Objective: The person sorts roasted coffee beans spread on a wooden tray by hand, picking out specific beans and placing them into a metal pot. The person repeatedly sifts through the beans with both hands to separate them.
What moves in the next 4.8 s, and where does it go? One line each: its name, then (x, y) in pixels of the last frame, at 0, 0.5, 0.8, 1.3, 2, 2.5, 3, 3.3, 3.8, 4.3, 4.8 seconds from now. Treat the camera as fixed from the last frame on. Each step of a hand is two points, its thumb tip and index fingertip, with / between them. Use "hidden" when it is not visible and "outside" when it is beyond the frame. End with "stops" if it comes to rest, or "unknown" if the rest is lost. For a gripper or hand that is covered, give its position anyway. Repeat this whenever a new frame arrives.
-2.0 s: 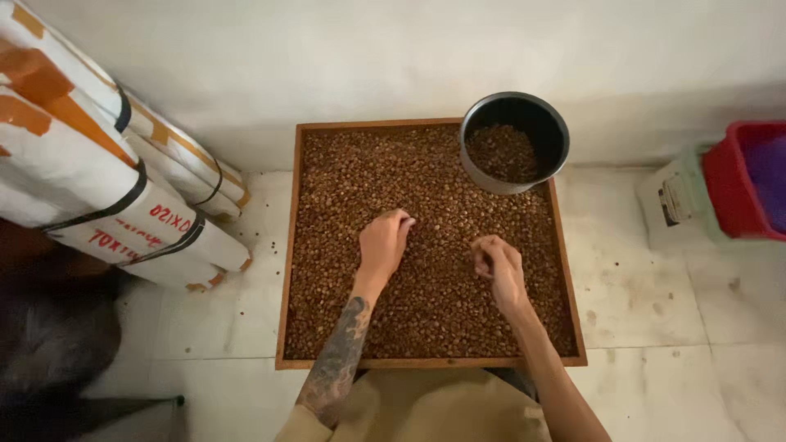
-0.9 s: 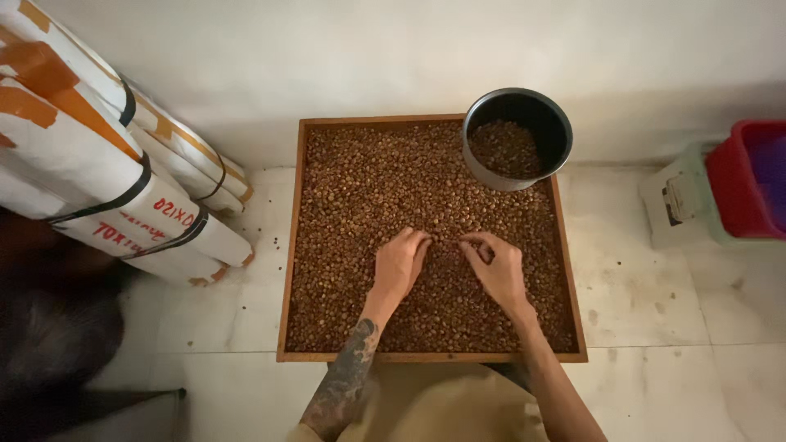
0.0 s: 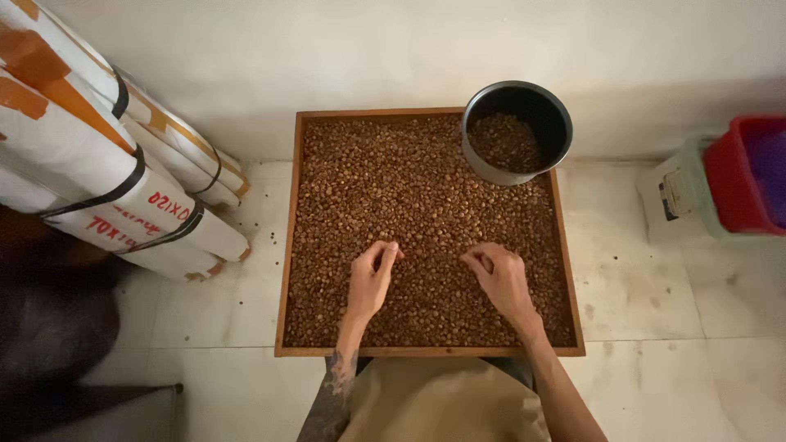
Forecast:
left hand: (391, 247)/(404, 263) (510, 255)/(507, 248) (440, 230)/(438, 219) (473, 164)/(462, 147) (383, 251)/(383, 231) (362, 246)/(348, 225) (456, 210)/(440, 177) (443, 212)/(447, 183) (350, 239)/(350, 223) (394, 273)/(392, 265) (394, 265)/(392, 267)
right hand: (466, 258)/(467, 258) (503, 240)/(490, 238) (556, 120)/(538, 110) (562, 232)/(554, 220) (400, 236)/(412, 201) (414, 241)/(416, 210) (461, 272)/(470, 237) (410, 318)/(409, 287) (373, 229)/(375, 208) (403, 282)/(406, 272) (409, 283)/(413, 281)

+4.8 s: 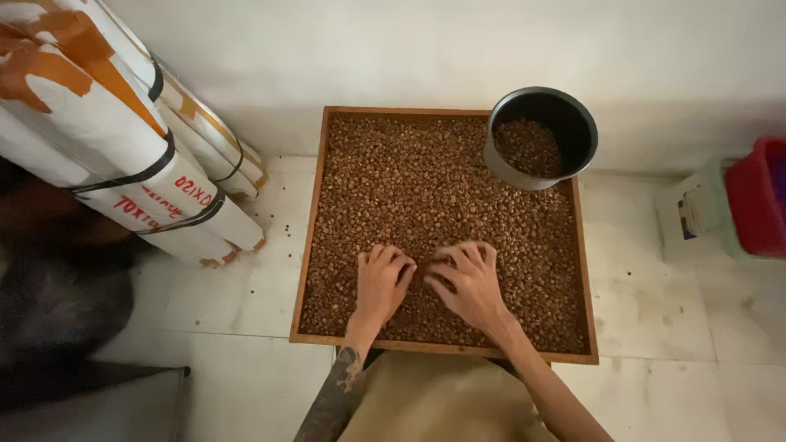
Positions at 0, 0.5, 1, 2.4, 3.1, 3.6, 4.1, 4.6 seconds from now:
left hand: (415, 257)/(412, 260) (426, 268)/(422, 270) (407, 257)/(414, 261) (398, 229)/(394, 218) (396, 222)/(402, 244) (395, 220)/(394, 221) (370, 225)/(371, 223) (383, 220)/(384, 218)
right hand: (428, 275)/(433, 274) (474, 263)/(462, 258) (426, 291)/(429, 288) (461, 237)/(445, 246) (447, 195)/(447, 198) (469, 204)/(472, 201) (446, 173)/(449, 168) (404, 248)/(404, 237)

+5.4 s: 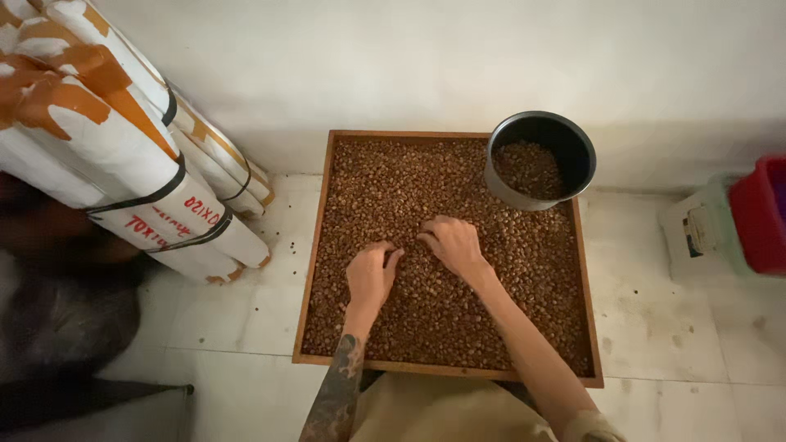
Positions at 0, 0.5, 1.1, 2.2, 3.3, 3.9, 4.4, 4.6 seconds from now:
left hand: (400, 250)/(392, 250) (412, 246)/(412, 241) (415, 230)/(404, 239) (352, 239)/(361, 258) (413, 244)/(410, 235) (445, 230)/(433, 229) (483, 255)/(489, 250) (523, 291)/(521, 266)
right hand: (421, 223)/(425, 227) (466, 233)/(459, 239) (458, 212)/(451, 219) (400, 239)/(400, 229) (491, 270)/(480, 285) (494, 267)/(477, 278) (514, 239)/(495, 242) (589, 178)/(558, 174)

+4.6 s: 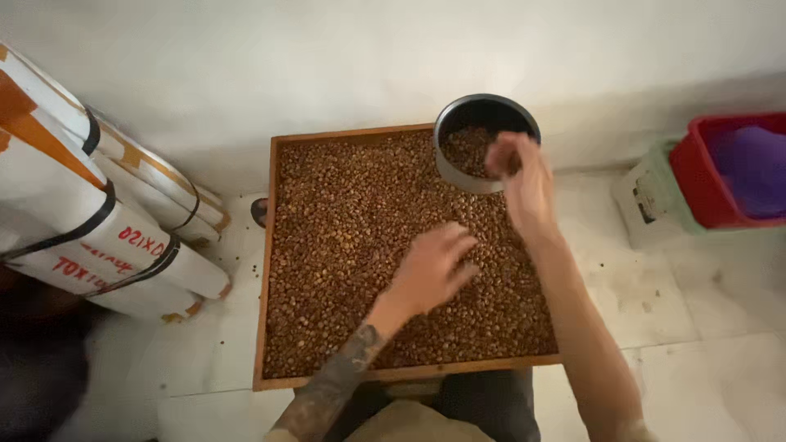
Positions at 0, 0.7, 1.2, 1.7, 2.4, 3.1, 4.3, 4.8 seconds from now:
left hand: (481, 267)/(476, 243) (381, 206)/(376, 191) (336, 207)/(331, 197) (340, 203)/(333, 210) (433, 196)/(426, 194) (356, 175)/(361, 185) (330, 188)/(330, 191) (366, 198)/(360, 190)
right hand: (529, 139)/(499, 140) (465, 231)/(478, 204) (336, 279)/(336, 245) (479, 227)/(480, 222) (479, 223)/(480, 217) (423, 187)/(407, 190) (394, 171)/(395, 167) (397, 186)/(393, 184)

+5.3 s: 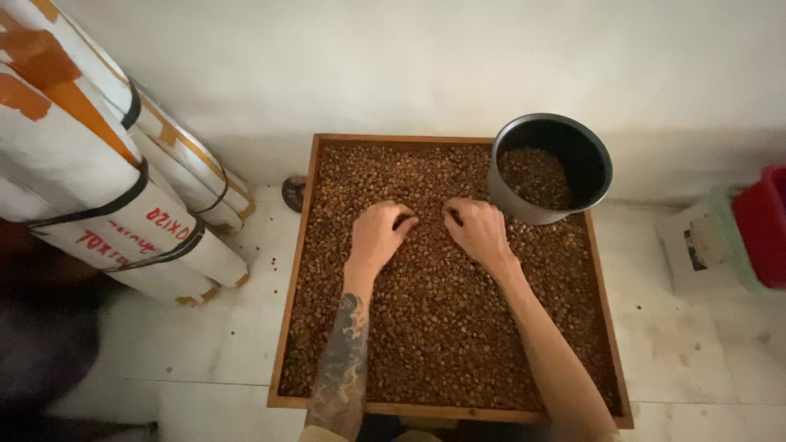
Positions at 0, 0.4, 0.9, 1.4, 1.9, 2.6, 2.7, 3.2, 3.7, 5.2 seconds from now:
left hand: (416, 220)/(410, 216) (389, 195)/(398, 218) (414, 213)/(409, 217) (416, 232)/(416, 226) (453, 222)/(465, 221) (481, 230)/(453, 192) (508, 270)/(490, 223) (443, 280)/(446, 246) (398, 206)/(397, 197) (387, 229)/(384, 231)
right hand: (443, 213)/(449, 206) (429, 218)/(428, 214) (432, 231)/(426, 227) (450, 212)/(445, 213) (457, 206)/(448, 214) (530, 183)/(520, 173) (533, 187)/(517, 179) (482, 211)/(477, 209) (363, 328)/(360, 295) (416, 244)/(411, 240)

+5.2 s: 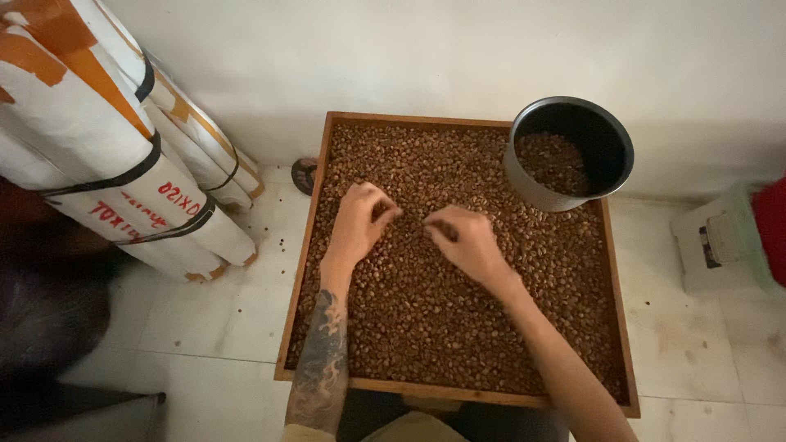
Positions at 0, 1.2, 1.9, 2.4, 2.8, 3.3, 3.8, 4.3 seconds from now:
left hand: (400, 209)/(397, 211) (396, 200)/(401, 205) (367, 181)/(373, 218) (363, 175)/(366, 215) (368, 183)/(373, 213) (384, 191)/(383, 200) (356, 178)/(369, 207) (367, 182)/(377, 212)
right hand: (429, 225)/(424, 220) (430, 214)/(434, 206) (454, 182)/(451, 182) (467, 165)/(455, 172) (434, 171)/(434, 166) (407, 203)/(407, 200) (422, 181)/(420, 188) (416, 203)/(417, 202)

